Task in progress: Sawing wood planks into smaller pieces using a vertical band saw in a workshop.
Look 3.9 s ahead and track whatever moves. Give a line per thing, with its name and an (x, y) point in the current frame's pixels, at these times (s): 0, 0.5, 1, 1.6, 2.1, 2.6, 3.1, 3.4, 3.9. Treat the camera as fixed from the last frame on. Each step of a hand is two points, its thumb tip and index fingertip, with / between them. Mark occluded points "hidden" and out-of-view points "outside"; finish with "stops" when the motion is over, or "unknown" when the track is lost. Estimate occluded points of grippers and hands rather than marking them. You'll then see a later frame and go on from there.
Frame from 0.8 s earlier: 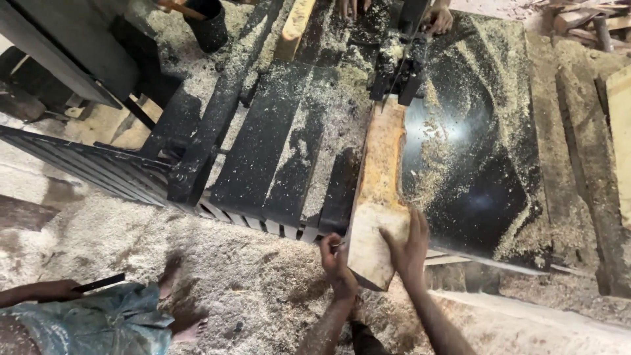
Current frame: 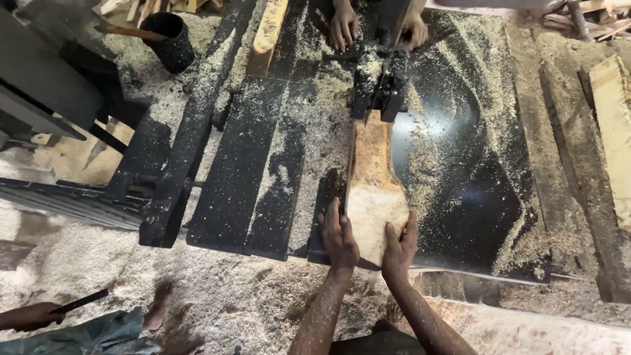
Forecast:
thick wood block with a flared end: (376, 177) (390, 149) (407, 108) stops
thin yellowish wood plank with a bark edge: (616, 138) (616, 138) (621, 130) (469, 244) (345, 307) (352, 237) (355, 226) (356, 221) (362, 200)
left hand: (342, 217)/(334, 198) (323, 186)/(313, 169) (366, 273)/(336, 256) (403, 312)/(400, 299) outside outside/(270, 351) (155, 232)/(167, 208) (164, 215)/(179, 192) (167, 215)/(173, 191)
right hand: (388, 225)/(413, 212) (390, 186)/(413, 164) (598, 192)/(625, 192) (413, 328)/(435, 316) (317, 343)/(356, 294) (328, 273)/(364, 238) (333, 232)/(365, 203) (342, 263)/(366, 232) (354, 291)/(367, 263)

